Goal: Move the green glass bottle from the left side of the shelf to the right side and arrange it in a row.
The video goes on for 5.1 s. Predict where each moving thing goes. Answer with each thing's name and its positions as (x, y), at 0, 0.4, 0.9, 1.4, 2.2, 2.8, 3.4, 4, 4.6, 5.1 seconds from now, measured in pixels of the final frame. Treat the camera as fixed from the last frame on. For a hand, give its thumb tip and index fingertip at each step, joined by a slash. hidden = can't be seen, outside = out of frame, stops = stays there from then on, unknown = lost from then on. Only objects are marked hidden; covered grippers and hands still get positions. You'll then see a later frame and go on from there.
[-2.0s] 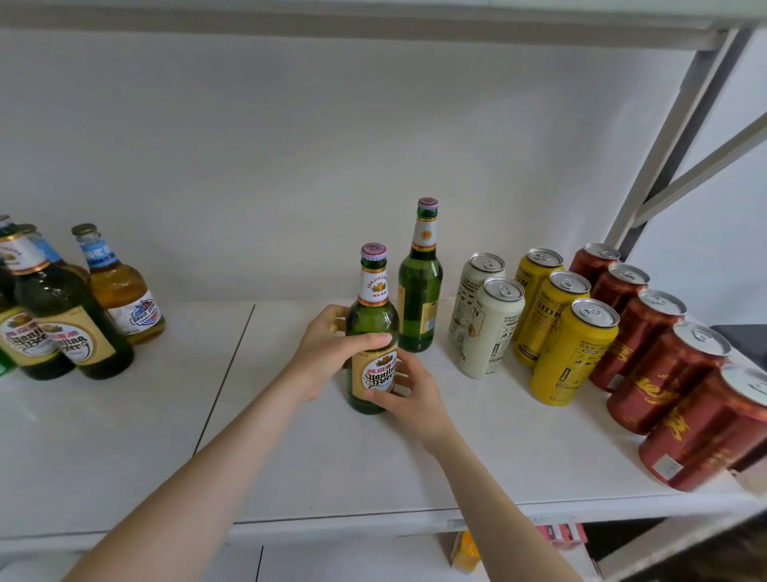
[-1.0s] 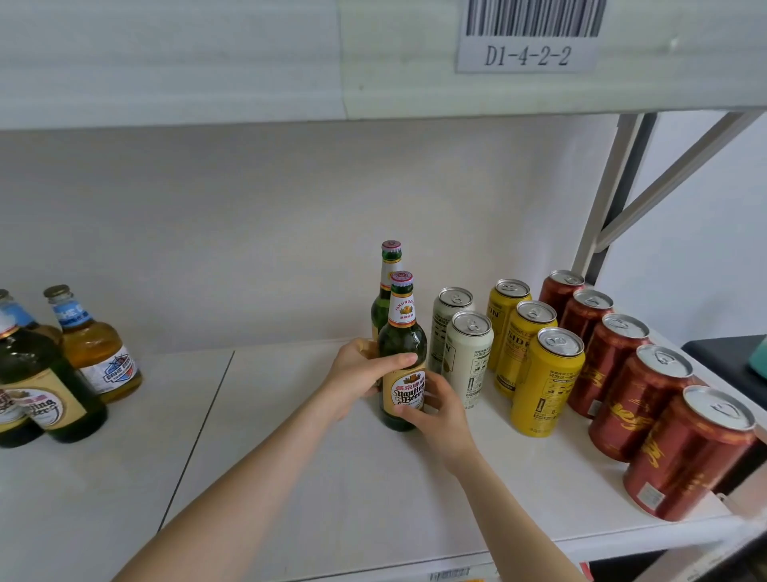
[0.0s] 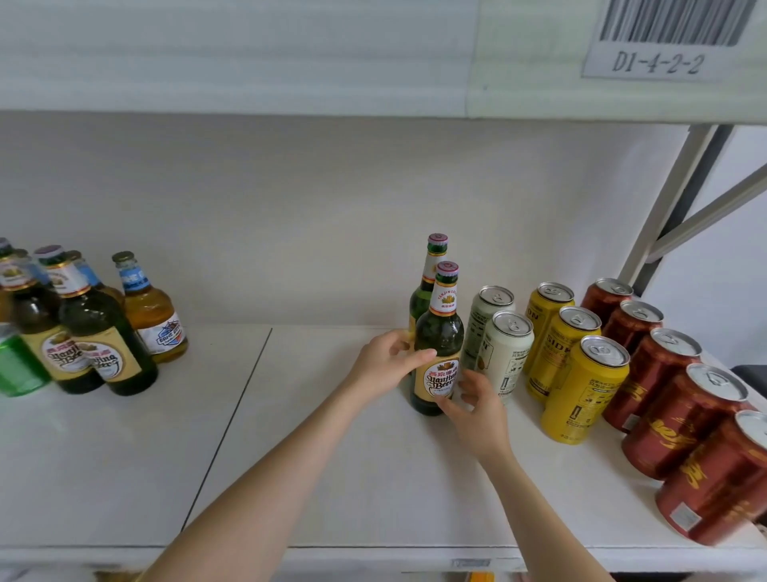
green glass beer bottle: (102, 330) (102, 330) (102, 330) (102, 330) (102, 330) (97, 329) (91, 332) (15, 391) outside outside
green glass beer bottle: (50, 334) (50, 334) (50, 334) (50, 334) (50, 334) (62, 325) (72, 328) outside outside outside
left hand: (434, 350)/(423, 344) (379, 396)/(370, 355) (249, 509)/(244, 446) outside/(21, 480) outside (32, 324)/(44, 279) (51, 299)/(75, 286) outside outside outside
right hand: (436, 398)/(460, 372) (447, 434)/(477, 381) (359, 500)/(386, 425) (129, 560)/(174, 475) (20, 423)/(68, 366) (83, 364)/(135, 333) (87, 364)/(133, 338) (37, 411)/(98, 391) outside/(7, 490) outside/(71, 578)

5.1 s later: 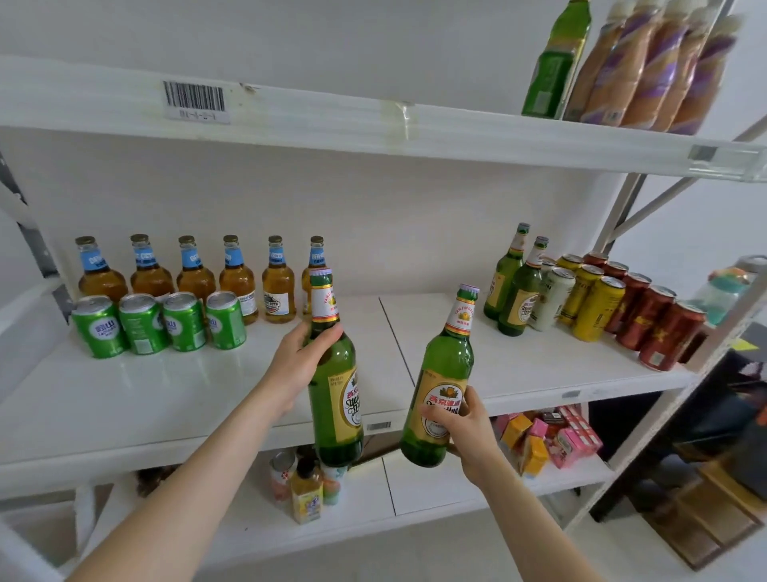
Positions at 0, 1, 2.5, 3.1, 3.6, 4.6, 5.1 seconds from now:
green glass beer bottle: (442, 382) (569, 327) (536, 304) stops
green glass beer bottle: (333, 377) (510, 324) (530, 315) (537, 321) (564, 331) (560, 321) (561, 322)
left hand: (340, 322)/(339, 319) (520, 290)/(515, 290) (536, 297)/(532, 290) (548, 304)/(526, 305) (589, 311)/(556, 318) (577, 305)/(547, 315) (564, 318)/(549, 323)
right hand: (419, 410)/(438, 389) (549, 350)/(559, 334) (523, 332)/(528, 313) (533, 361)/(530, 342) (554, 368)/(553, 346) (550, 357)/(550, 335) (552, 358)/(561, 343)

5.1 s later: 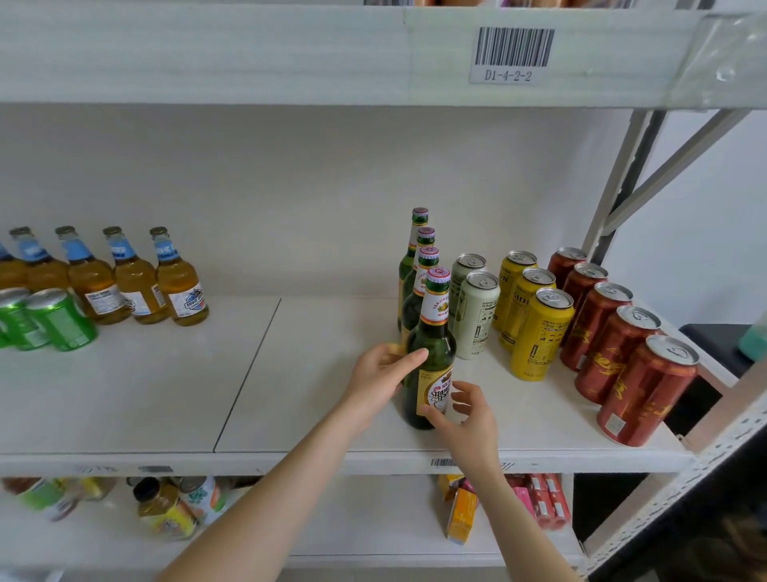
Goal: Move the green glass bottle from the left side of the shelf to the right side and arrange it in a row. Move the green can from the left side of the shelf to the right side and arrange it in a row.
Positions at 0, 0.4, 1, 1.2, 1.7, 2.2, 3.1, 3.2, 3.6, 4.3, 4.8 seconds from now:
green can: (62, 319) (62, 319) (62, 319) (62, 319) (62, 319) (62, 319) (55, 318) (53, 319) (56, 330) outside outside
green can: (20, 319) (20, 319) (20, 319) (20, 319) (20, 319) (20, 319) (17, 319) (16, 318) outside outside outside
left hand: (424, 351)/(413, 356) (342, 397)/(328, 370) (180, 440)/(186, 386) (129, 440)/(139, 387) (53, 392)/(63, 348) outside (24, 319)/(33, 289) (23, 319)/(28, 295) outside/(9, 296) outside outside
right hand: (422, 405)/(451, 383) (407, 436)/(449, 394) (245, 454)/(281, 393) (190, 447)/(226, 387) (118, 392)/(153, 343) (38, 351)/(79, 310) (48, 333)/(79, 303) (46, 333)/(81, 301) (48, 338)/(96, 314) outside outside/(35, 385)

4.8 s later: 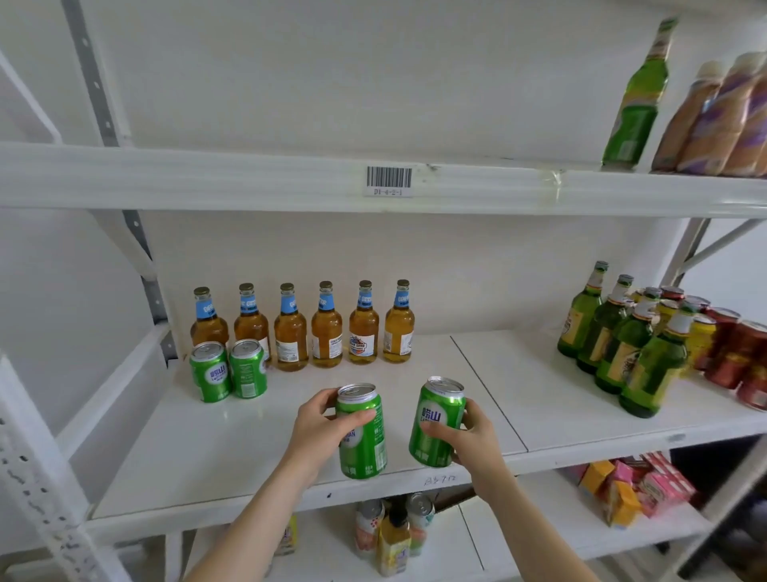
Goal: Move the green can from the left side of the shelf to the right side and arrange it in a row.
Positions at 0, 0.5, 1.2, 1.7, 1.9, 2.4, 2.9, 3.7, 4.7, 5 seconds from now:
green can: (437, 421) (547, 424) (583, 370) (562, 347) (552, 341) (539, 337) stops
green can: (360, 431) (471, 423) (529, 358) (528, 347) (526, 346) (525, 345) (524, 347) (564, 364) (554, 351) (554, 351)
left hand: (372, 410)/(354, 390) (486, 403)/(462, 384) (542, 347)/(524, 331) (542, 341)/(521, 325) (543, 341)/(520, 325) (541, 342)/(518, 326) (541, 344)/(516, 328) (582, 362)/(564, 342) (563, 352)/(547, 343) (562, 350)/(548, 342)
right hand: (421, 429)/(440, 404) (534, 431)/(546, 408) (574, 373)/(581, 357) (555, 350)/(562, 333) (544, 345)/(552, 329) (530, 342)/(543, 326) (544, 356)/(555, 341) (562, 388)/(566, 363) (550, 370)/(558, 346) (551, 371)/(558, 350)

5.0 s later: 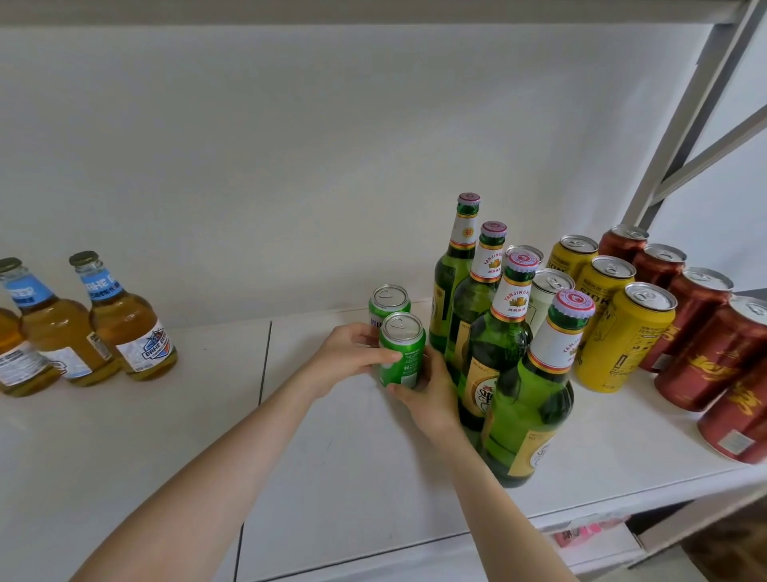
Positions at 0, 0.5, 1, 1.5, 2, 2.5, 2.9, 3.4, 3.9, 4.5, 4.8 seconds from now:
left hand: (397, 357)/(387, 339) (290, 411)/(281, 387) (155, 547)/(155, 486) outside outside outside outside outside outside outside outside
right hand: (387, 387)/(411, 347) (389, 438)/(416, 396) (275, 525)/(296, 450) outside/(71, 530) outside outside outside outside outside outside outside

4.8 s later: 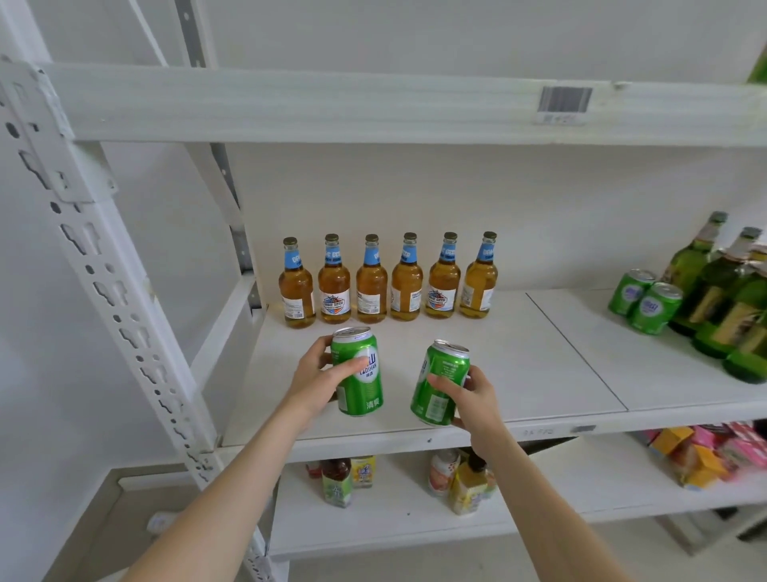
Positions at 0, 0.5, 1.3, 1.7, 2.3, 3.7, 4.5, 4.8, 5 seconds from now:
green can: (440, 383) (576, 389) (705, 352) (718, 347) (683, 329) (681, 319) stops
green can: (357, 371) (485, 387) (642, 342) (675, 349) (662, 338) (721, 372) (705, 351) stops
left hand: (366, 357)/(350, 339) (499, 373)/(474, 352) (663, 331)/(630, 316) (690, 344)/(667, 323) (687, 343)/(648, 317) (760, 375)/(726, 347) (742, 357)/(693, 341) (724, 359)/(690, 341) (719, 359)/(692, 342)
right hand: (429, 375)/(446, 367) (564, 385)/(573, 374) (690, 351)/(698, 340) (707, 349)/(708, 338) (671, 332)/(678, 314) (723, 404)/(716, 374) (701, 378)/(703, 352) stops

